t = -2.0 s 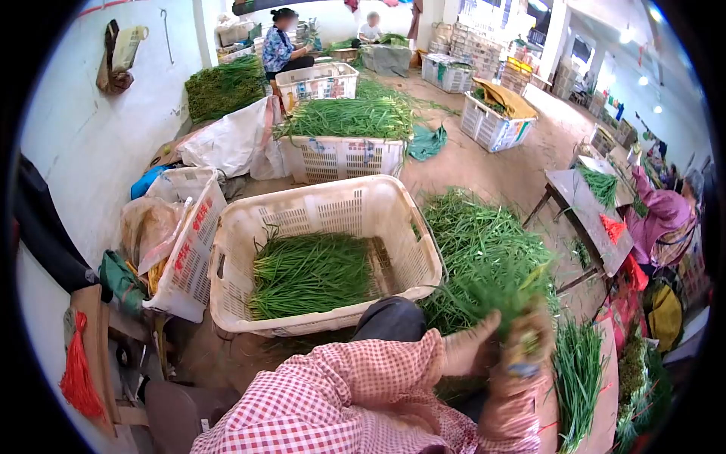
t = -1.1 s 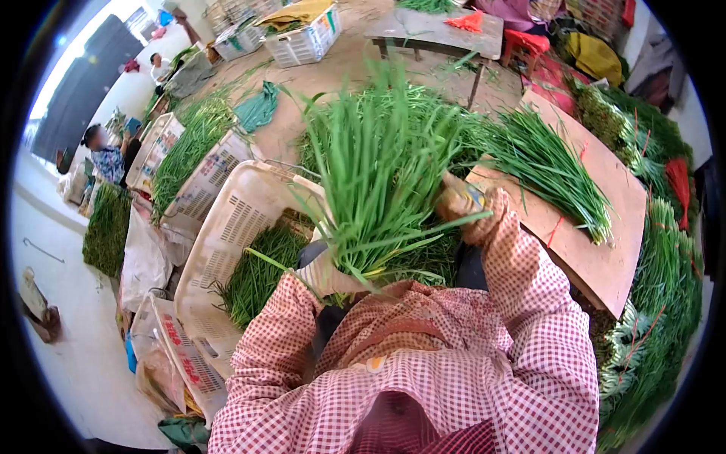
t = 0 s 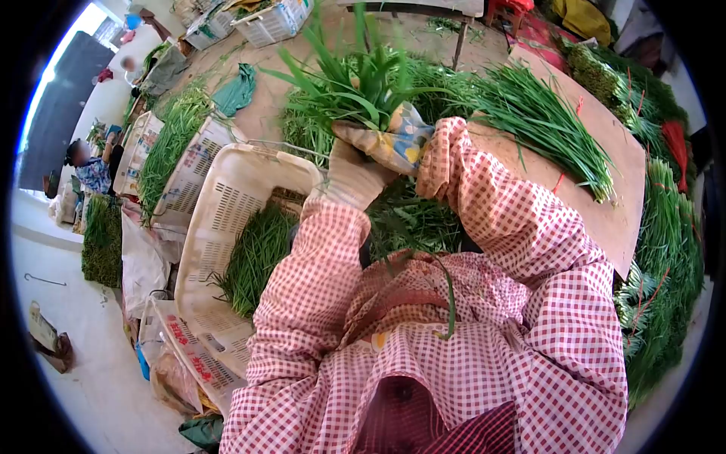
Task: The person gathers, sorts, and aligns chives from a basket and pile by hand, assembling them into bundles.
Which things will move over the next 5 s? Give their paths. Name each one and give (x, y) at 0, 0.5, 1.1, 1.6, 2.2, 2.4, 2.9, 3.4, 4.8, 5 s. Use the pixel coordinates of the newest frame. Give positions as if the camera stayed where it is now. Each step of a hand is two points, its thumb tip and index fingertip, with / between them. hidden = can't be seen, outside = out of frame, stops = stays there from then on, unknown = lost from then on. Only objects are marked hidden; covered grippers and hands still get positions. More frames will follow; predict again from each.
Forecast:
bunch of green chives: (369, 113) (329, 115) (314, 145) (278, 125) (328, 201) (334, 206) (314, 173) (298, 169) (231, 183) (248, 178)
handful of loose chive leaves: hidden hidden hidden (499, 196) (422, 163) (417, 160) (457, 179) hidden hidden hidden
left hand: (410, 149)/(395, 125) (358, 95)/(358, 99) (259, 95)/(270, 100) (217, 107)/(232, 109) (250, 130)/(262, 128) (262, 135)/(275, 131) (229, 144)/(242, 143) (238, 124)/(256, 127) (144, 195)/(151, 188) (154, 194)/(164, 188)
right hand: (352, 128)/(333, 102) (387, 185)/(364, 135) (399, 198)/(388, 193) (504, 214)/(490, 214) (428, 179)/(384, 159) (418, 177)/(390, 168) (443, 193)/(438, 166) (381, 187)/(385, 176) (418, 201)/(422, 154) (351, 225)/(343, 192)

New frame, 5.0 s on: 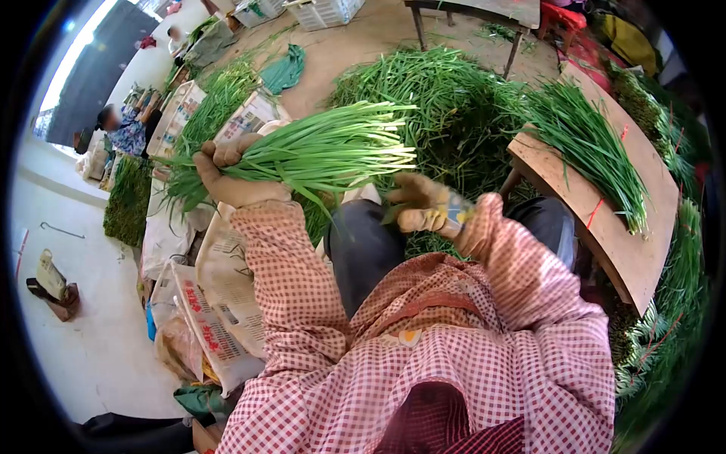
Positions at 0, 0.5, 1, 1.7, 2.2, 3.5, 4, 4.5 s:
bunch of green chives: (297, 153) (374, 219) (405, 269) (398, 259) (403, 259) (422, 261) stops
left hand: (195, 156)/(207, 151) (308, 226)/(322, 218) (397, 291)/(391, 216) (417, 290)/(421, 267) (421, 292)/(420, 264) (435, 299)/(431, 271) stops
right hand: (400, 216)/(392, 182) (434, 167)/(429, 143) (428, 226)/(419, 199) (502, 144)/(496, 144) (433, 240)/(416, 229) (436, 254)/(421, 228) (470, 183)/(447, 180) (419, 245)/(414, 232)

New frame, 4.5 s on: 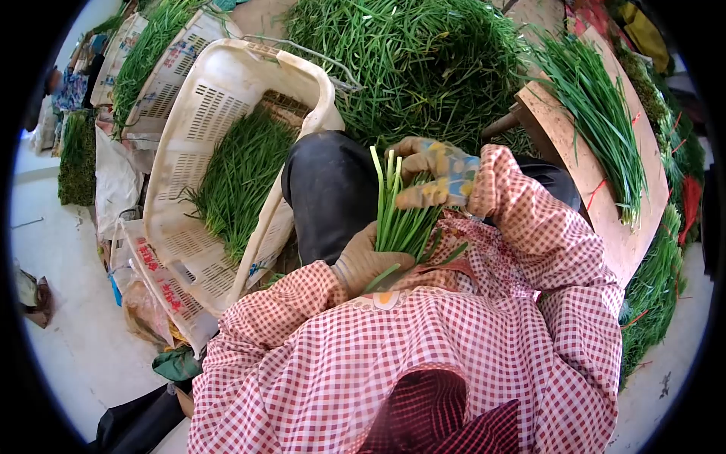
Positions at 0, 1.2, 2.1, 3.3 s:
bunch of green chives: (403, 218) (411, 232) (439, 42) (553, 131)
left hand: (412, 262)/(411, 230) (403, 254)/(426, 243) (537, 196)/(533, 125) (575, 120)/(574, 108)
right hand: (402, 207)/(395, 184) (435, 217)/(403, 123) (579, 5)/(575, 12) (554, 217)/(579, 164)

